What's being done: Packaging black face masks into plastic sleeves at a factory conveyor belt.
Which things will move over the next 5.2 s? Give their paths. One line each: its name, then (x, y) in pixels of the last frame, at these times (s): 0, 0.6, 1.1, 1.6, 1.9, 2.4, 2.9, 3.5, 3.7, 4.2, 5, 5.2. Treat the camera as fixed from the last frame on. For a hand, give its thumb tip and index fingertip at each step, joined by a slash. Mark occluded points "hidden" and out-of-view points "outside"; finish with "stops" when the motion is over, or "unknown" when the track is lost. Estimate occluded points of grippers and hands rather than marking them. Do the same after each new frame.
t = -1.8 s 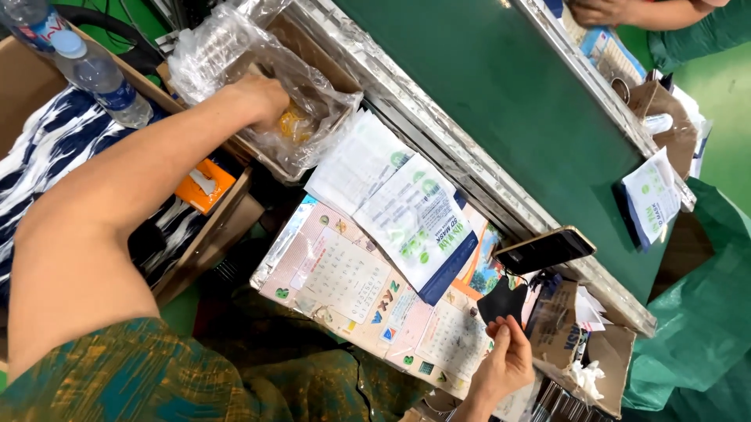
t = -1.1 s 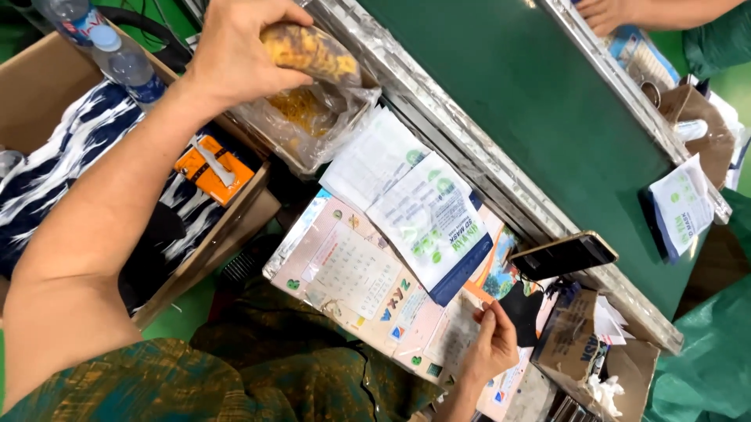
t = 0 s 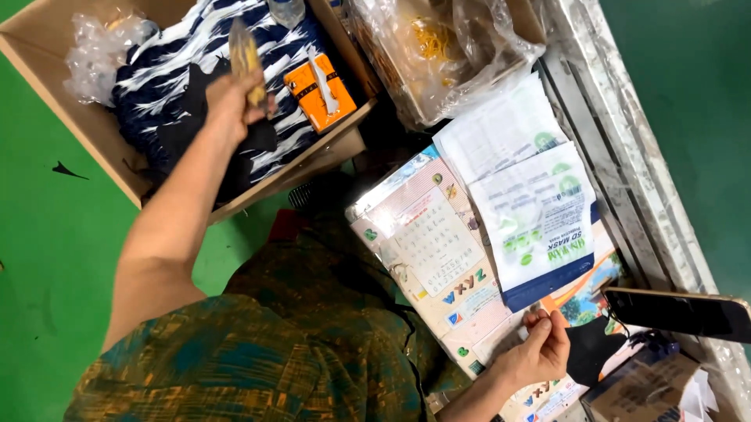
spotted overripe banana: (245, 61) (268, 90) (284, 79) stops
bunch of black face masks: hidden hidden hidden hidden (692, 199) outside (567, 298) (524, 325) (510, 325) (569, 339) (572, 345) (577, 351)
left hand: (264, 71)/(256, 70) (284, 97)/(247, 102) outside unknown
right hand: (548, 319)/(555, 311) (546, 314)/(553, 304) (532, 313)/(537, 305) (540, 324)/(551, 317) (690, 335)/outside outside (566, 354)/(654, 410) (493, 324)/(533, 326) (492, 317)/(515, 314) (511, 323)/(555, 314) (543, 344)/(565, 344) (546, 346)/(566, 345)

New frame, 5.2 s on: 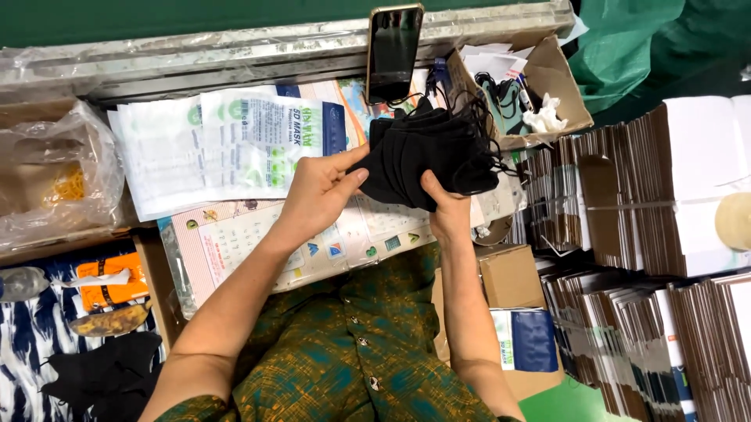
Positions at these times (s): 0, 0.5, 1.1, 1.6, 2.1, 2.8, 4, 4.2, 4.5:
bunch of black face masks: (428, 156) (411, 154) (404, 193) (394, 221) (418, 159) (345, 143) hidden hidden hidden
white and blue plastic sleeve: (284, 145) (284, 145) (284, 145) (284, 145) (273, 141) (322, 109) (399, 181) (382, 154) outside
white and blue plastic sleeve: hidden hidden hidden hidden hidden (353, 237) (353, 237) (353, 237) (339, 191)
left hand: (365, 173)/(369, 144) (338, 142)/(363, 78) (370, 220)/(383, 193) (373, 215)/(407, 202) (334, 143)/(321, 132) (344, 135)/(333, 70) (423, 168)/(410, 161) (361, 109)/(370, 101) (418, 230)/(418, 182)
right hand: (424, 175)/(438, 151) (432, 167)/(430, 145) (393, 207)/(416, 153) (380, 208)/(393, 159) (401, 175)/(416, 153) (365, 150)/(369, 122) (432, 161)/(444, 167) (447, 149)/(454, 146) (571, 33)/(548, 27)

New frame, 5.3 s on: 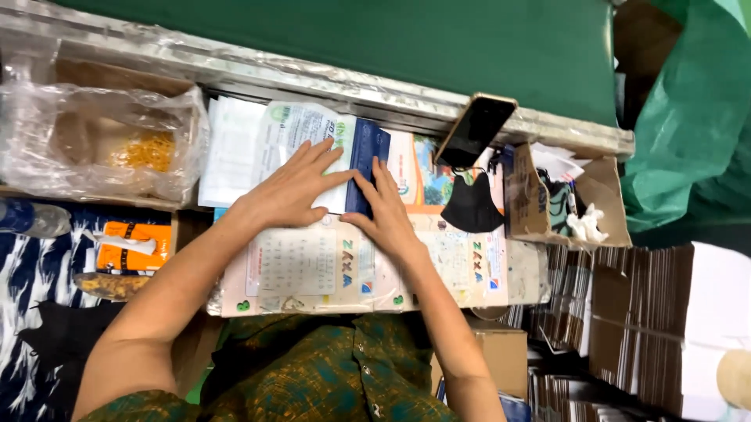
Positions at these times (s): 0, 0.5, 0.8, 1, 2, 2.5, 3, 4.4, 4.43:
bunch of black face masks: hidden outside outside (323, 10) (426, 211) (417, 242) (414, 270) (449, 207) (448, 208)
white and blue plastic sleeve: (319, 158) (318, 159) (318, 159) (318, 159) (318, 159) (318, 159) (318, 159) (382, 195) (381, 198)
stack of white and blue plastic sleeves: (258, 152) (275, 155) stops
left hand: (320, 212)/(351, 173) outside outside (304, 29)/(302, 11) (405, 237)/(403, 212) (407, 263)/(406, 188) (398, 268)/(444, 233) (432, 225)/(439, 181) (430, 226)/(438, 184)
right hand: (343, 219)/(356, 171) (360, 220)/(380, 166) (406, 200)/(419, 173) (416, 181)/(446, 135) (441, 246)/(500, 212) (410, 258)/(426, 228) (402, 252)/(423, 210) (428, 228)/(431, 215) (430, 230)/(435, 221)

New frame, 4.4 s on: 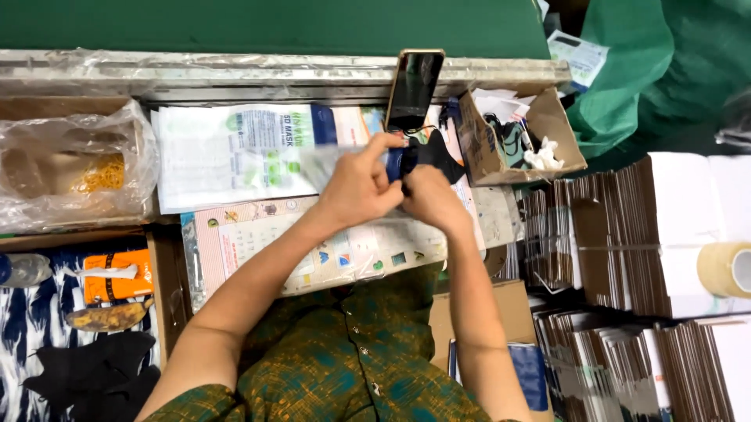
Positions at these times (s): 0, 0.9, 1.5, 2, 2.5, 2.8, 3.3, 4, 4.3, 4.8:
white and blue plastic sleeve: (340, 166) (407, 190) (379, 160) hidden hidden hidden hidden hidden hidden hidden
left hand: (393, 183)/(391, 142) (419, 192)/(408, 185) (381, 129)/(364, 69) (355, 183)/(346, 147) (355, 174)/(347, 147) (359, 175)/(352, 147) (362, 172)/(356, 143) (351, 162)/(356, 149) (349, 165)/(356, 151) (353, 165)/(360, 154)
right hand: (400, 192)/(403, 183) (426, 188)/(433, 192) (445, 147)/(443, 151) (433, 152)/(426, 147) (379, 179)/(376, 175) (383, 178)/(380, 176) (383, 179)/(381, 179) (383, 177)/(382, 175) (392, 190)/(396, 179) (601, 355)/(629, 362)

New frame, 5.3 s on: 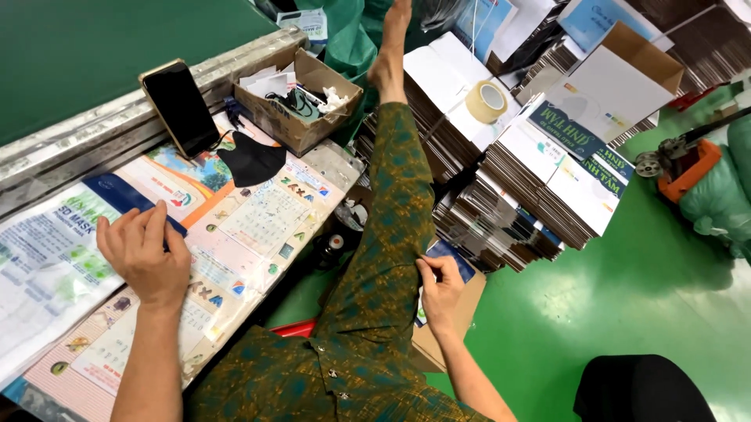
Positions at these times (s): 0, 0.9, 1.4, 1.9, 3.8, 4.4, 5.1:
bunch of black face masks: hidden hidden outside outside (59, 276) (173, 284) (169, 287)
right hand: (416, 264)/(424, 261) (449, 183)/(445, 177) (322, 10)/outside unknown

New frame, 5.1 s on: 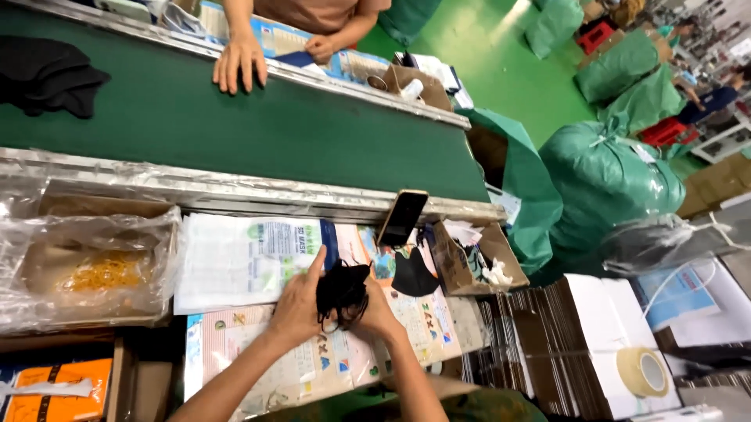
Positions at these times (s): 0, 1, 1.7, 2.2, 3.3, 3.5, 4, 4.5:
bunch of black face masks: (343, 292) (366, 335) (384, 296) (377, 299) (366, 289) (329, 299) (306, 285) hidden
white and blue plastic sleeve: (279, 258) (279, 258) (273, 268) (285, 276) (336, 219) (310, 226) (284, 292) (324, 326)
left hand: (336, 313)/(319, 248) (356, 320)/(377, 289) (318, 282)/(311, 263) (317, 283)/(313, 283) (315, 262)/(319, 236) (324, 278)/(312, 221) (300, 306)/(302, 272) (340, 337)/(345, 296)
right hand: (341, 302)/(343, 272) (360, 327)/(363, 303) (373, 309)/(384, 290) (368, 316)/(376, 296) (370, 287)/(379, 268) (342, 295)/(350, 267) (315, 309)/(315, 292) (355, 329)/(349, 312)

